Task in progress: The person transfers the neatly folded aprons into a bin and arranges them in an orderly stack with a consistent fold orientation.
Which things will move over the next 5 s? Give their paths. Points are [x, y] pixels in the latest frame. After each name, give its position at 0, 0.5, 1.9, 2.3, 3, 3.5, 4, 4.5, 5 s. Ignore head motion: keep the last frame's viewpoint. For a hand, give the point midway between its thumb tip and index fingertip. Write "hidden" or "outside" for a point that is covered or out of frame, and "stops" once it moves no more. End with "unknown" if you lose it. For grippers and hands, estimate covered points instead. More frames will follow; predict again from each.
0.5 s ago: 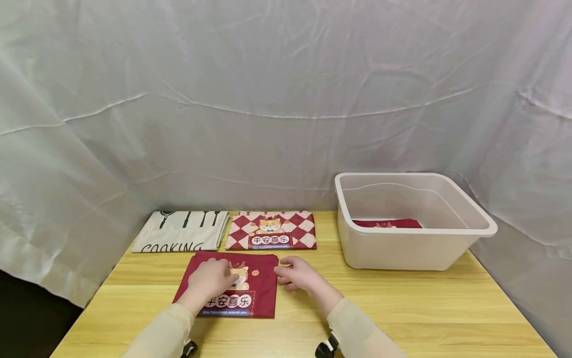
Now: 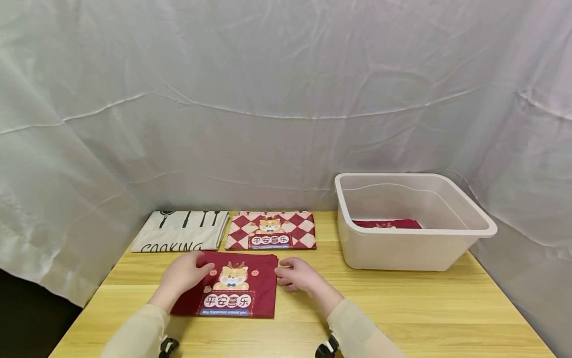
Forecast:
folded red apron with cartoon print: [228, 283] [227, 283] [227, 284] [227, 283] [231, 281] [241, 276] [251, 265] [252, 254] [252, 252]
left hand: [210, 262] [194, 258] [191, 269] [191, 271] [195, 269] [202, 264] [208, 255] [209, 244] [208, 242]
right hand: [279, 268] [280, 268] [277, 266] [273, 267] [277, 265] [287, 260] [297, 247] [301, 237] [301, 234]

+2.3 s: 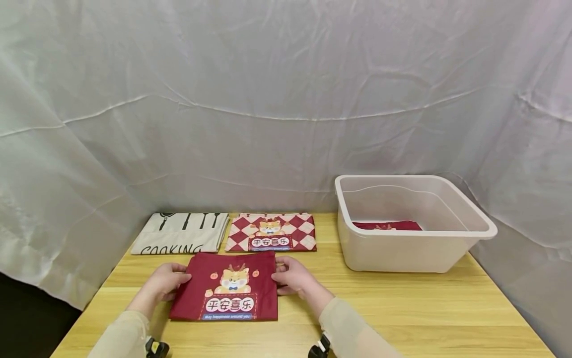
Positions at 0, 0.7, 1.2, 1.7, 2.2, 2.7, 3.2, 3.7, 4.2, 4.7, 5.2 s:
folded red apron with cartoon print: [228, 285] [232, 283] [242, 278] [252, 267] [253, 256] [253, 254] [253, 252] [255, 251] [257, 250] [256, 249] hidden
left hand: [191, 273] [195, 271] [203, 266] [209, 257] [209, 246] [209, 245] [209, 244] [210, 242] stops
right hand: [274, 269] [278, 267] [288, 262] [298, 249] [302, 238] [302, 236] [303, 234] [304, 232] [304, 231] [300, 233] unknown

